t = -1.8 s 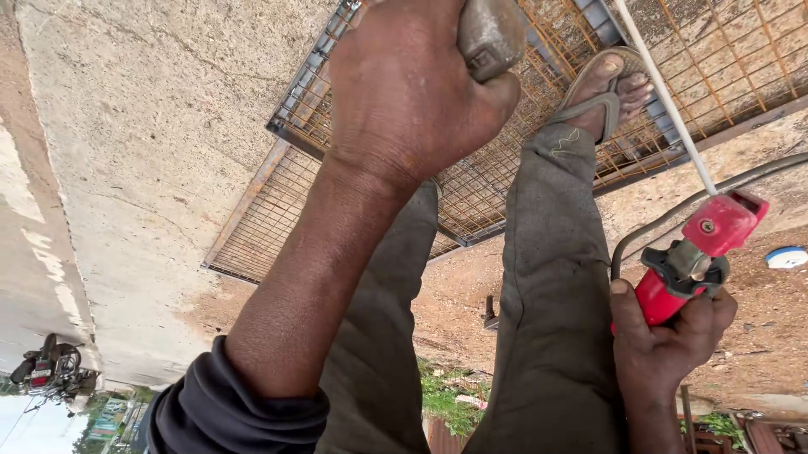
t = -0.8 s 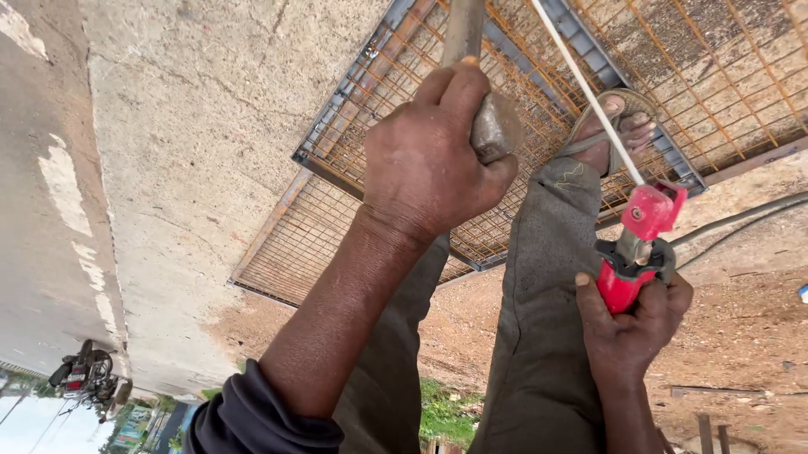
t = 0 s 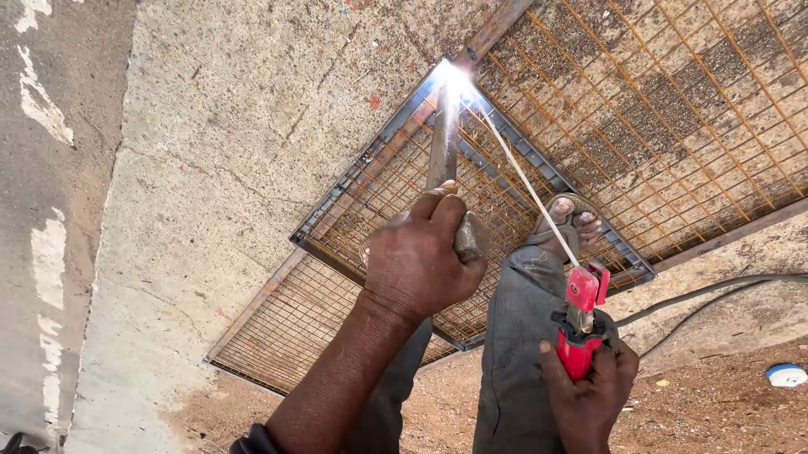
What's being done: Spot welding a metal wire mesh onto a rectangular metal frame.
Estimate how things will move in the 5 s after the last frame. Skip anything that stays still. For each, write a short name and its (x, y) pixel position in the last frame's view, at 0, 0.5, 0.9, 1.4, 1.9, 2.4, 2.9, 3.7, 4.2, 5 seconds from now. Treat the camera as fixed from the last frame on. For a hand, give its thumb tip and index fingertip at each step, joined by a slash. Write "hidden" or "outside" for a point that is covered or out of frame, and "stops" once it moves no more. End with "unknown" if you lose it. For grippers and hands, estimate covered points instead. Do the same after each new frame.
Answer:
metal-handled hammer: (444, 179) (442, 178) (441, 173) (441, 173) (441, 169) stops
red electrode holder with welding rod: (581, 320) (580, 319) (579, 320) (580, 324) (591, 339) (605, 339) (603, 336) (577, 318) (576, 317) (604, 345)
left hand: (473, 253)/(454, 203) (473, 252)/(455, 202) (472, 246)/(452, 188) (473, 243)/(452, 189) (474, 236)/(457, 184) (477, 231)/(460, 176) (478, 234)/(459, 173) (478, 235)/(456, 177) (475, 239)/(458, 188) (476, 226)/(459, 177)
right hand: (544, 350)/(579, 337) (544, 351)/(575, 336) (545, 353)/(574, 340) (544, 354)/(576, 342) (548, 362)/(581, 347) (558, 360)/(590, 346) (555, 358)/(587, 345) (544, 342)/(578, 329) (545, 344)/(574, 333) (554, 361)/(592, 346)

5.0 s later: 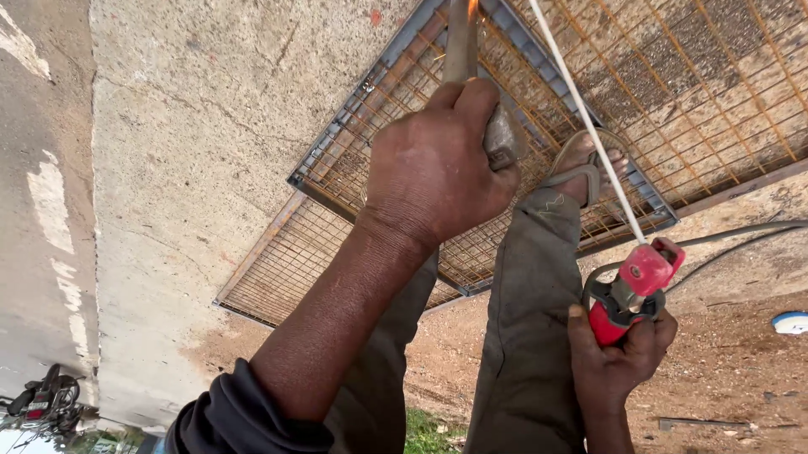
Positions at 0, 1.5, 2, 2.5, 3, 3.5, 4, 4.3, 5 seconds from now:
metal-handled hammer: (463, 78) (430, 115) (420, 121) (420, 125) (423, 122) (417, 118) (411, 114) stops
red electrode holder with welding rod: (629, 294) (639, 272) (602, 238) (597, 236) (609, 241) (605, 234) (601, 230) (600, 234) (614, 230)
left hand: (501, 158)/(484, 97) (468, 186)/(444, 136) (469, 195)/(436, 142) (470, 209)/(441, 153) (469, 197)/(443, 145) (474, 200)/(441, 133) (464, 198)/(435, 140) (461, 198)/(431, 137) (466, 192)/(433, 132)
right hand: (572, 310)/(615, 295) (583, 303)/(620, 287) (558, 279)/(601, 258) (557, 280)/(597, 256) (559, 285)/(599, 258) (559, 279)/(595, 254) (557, 276)/(594, 261) (559, 278)/(595, 261) (565, 276)/(599, 253)

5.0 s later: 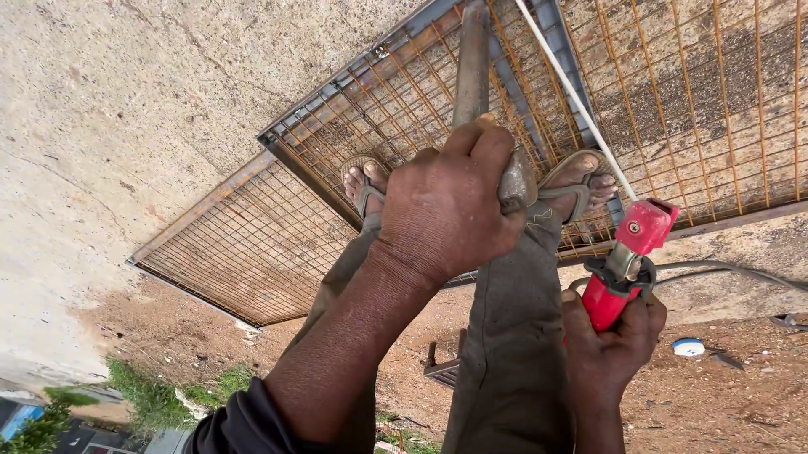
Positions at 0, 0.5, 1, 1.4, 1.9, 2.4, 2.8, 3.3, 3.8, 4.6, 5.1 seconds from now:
metal-handled hammer: (472, 113) (473, 115) (474, 113) (471, 118) (476, 117) (476, 113) (460, 117) (466, 125) (471, 114) (472, 100) (436, 153)
red electrode holder with welding rod: (624, 262) (613, 258) (627, 270) (629, 262) (628, 261) (628, 257) (638, 273) (655, 260) (639, 256) (639, 250) (635, 260)
left hand: (515, 210)/(498, 141) (510, 214)/(498, 144) (512, 210)/(496, 144) (507, 211)/(492, 143) (511, 213)/(494, 146) (512, 202)/(498, 145) (514, 206)/(491, 139) (503, 214)/(481, 155) (533, 209)/(491, 139) (535, 201)/(495, 129) (476, 230)/(458, 184)
right hand: (568, 299)/(607, 282) (564, 296)/(600, 282) (568, 303)/(606, 286) (573, 296)/(611, 279) (578, 297)/(602, 288) (575, 296)/(604, 283) (578, 305)/(611, 297) (588, 298)/(621, 287) (580, 295)/(610, 287) (583, 291)/(610, 281) (580, 307)/(613, 291)

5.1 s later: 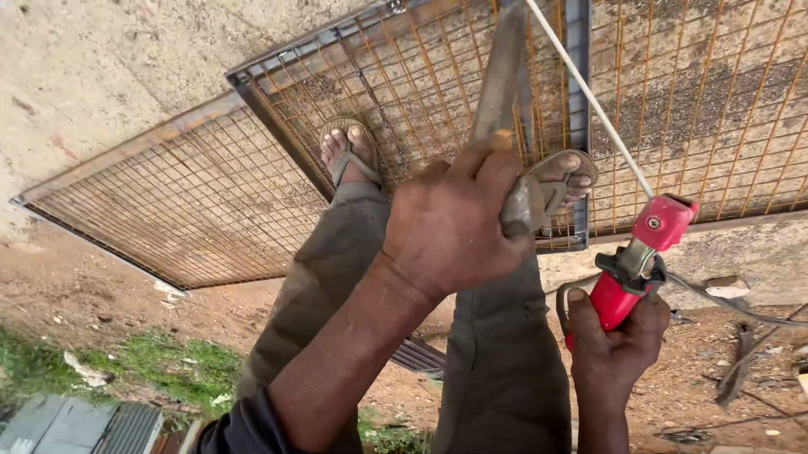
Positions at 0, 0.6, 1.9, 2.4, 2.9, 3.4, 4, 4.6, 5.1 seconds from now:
metal-handled hammer: (492, 126) (465, 129) (458, 122) (425, 124) (441, 128) (443, 128) (433, 128) (392, 130) (393, 128)
red electrode holder with welding rod: (636, 260) (624, 255) (588, 256) (533, 232) (538, 231) (536, 225) (537, 232) (545, 236) (549, 222)
left hand: (520, 214)/(514, 163) (496, 221)/(486, 161) (492, 196)/(475, 148) (460, 198)/(437, 147) (492, 205)/(467, 147) (506, 213)/(467, 154) (478, 217)/(459, 156) (435, 196)/(413, 152) (433, 199)/(409, 146)
right hand: (577, 300)/(612, 287) (569, 295)/(605, 281) (547, 300)/(594, 288) (506, 280)/(551, 261) (507, 275)/(549, 263) (505, 271)/(546, 262) (505, 276)/(552, 264) (511, 280)/(547, 267) (509, 269)/(541, 257)

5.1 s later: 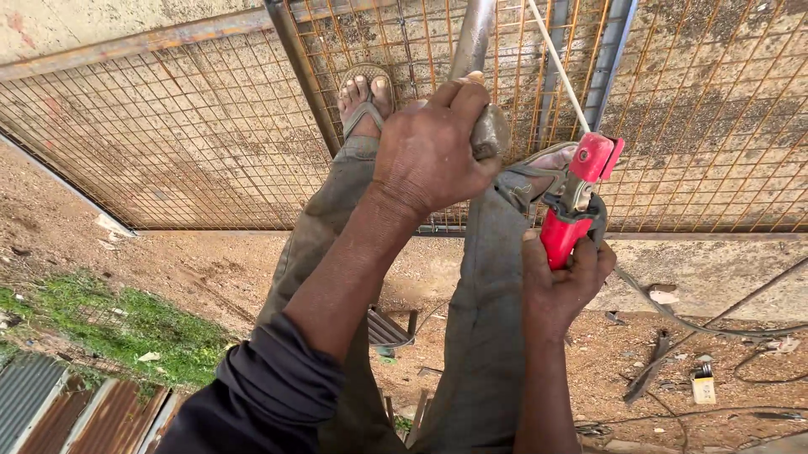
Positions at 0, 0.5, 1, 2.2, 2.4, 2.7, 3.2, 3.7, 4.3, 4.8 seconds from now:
red electrode holder with welding rod: (577, 195) (575, 196) (576, 199) (590, 218) (594, 216) (557, 215) (578, 201) (576, 206) (576, 202) (621, 256)
right hand: (530, 235)/(561, 228) (534, 238)/(561, 234) (533, 240)/(559, 237) (576, 235)/(566, 234) (556, 239)/(572, 230) (519, 249)/(556, 238) (537, 240)/(559, 233) (538, 244)/(553, 242) (538, 241)/(552, 238) (578, 264)/(580, 252)

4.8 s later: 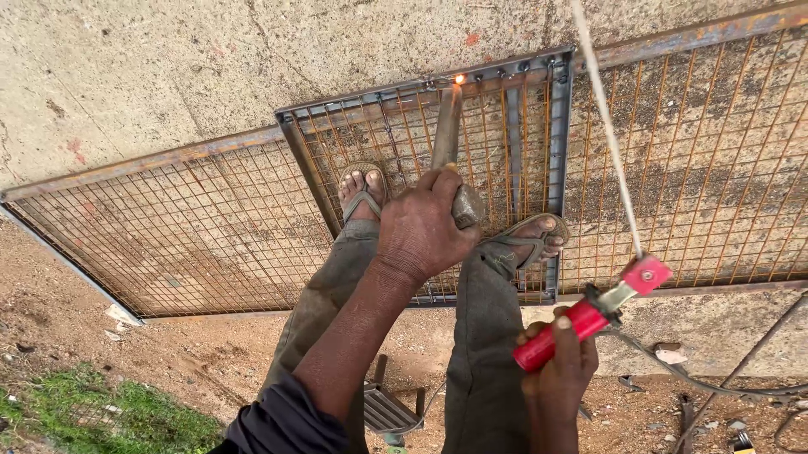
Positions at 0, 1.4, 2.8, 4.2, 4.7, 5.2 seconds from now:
metal-handled hammer: (444, 161) (550, 293) (530, 275) (395, 206) (391, 166) (393, 182)
red electrode holder with welding rod: (597, 309) (589, 274) (588, 262) (522, 284) (516, 272) (535, 287)
left hand: (469, 226)/(454, 178) (373, 181)/(353, 175) (468, 359)/(445, 269) (424, 266)/(398, 223) (417, 216)/(383, 181) (426, 229)/(388, 191)
right hand: (558, 318)/(561, 308) (565, 335)/(539, 288) (538, 316)/(529, 284) (491, 327)/(512, 314) (490, 316)/(509, 303) (506, 322)/(523, 311)

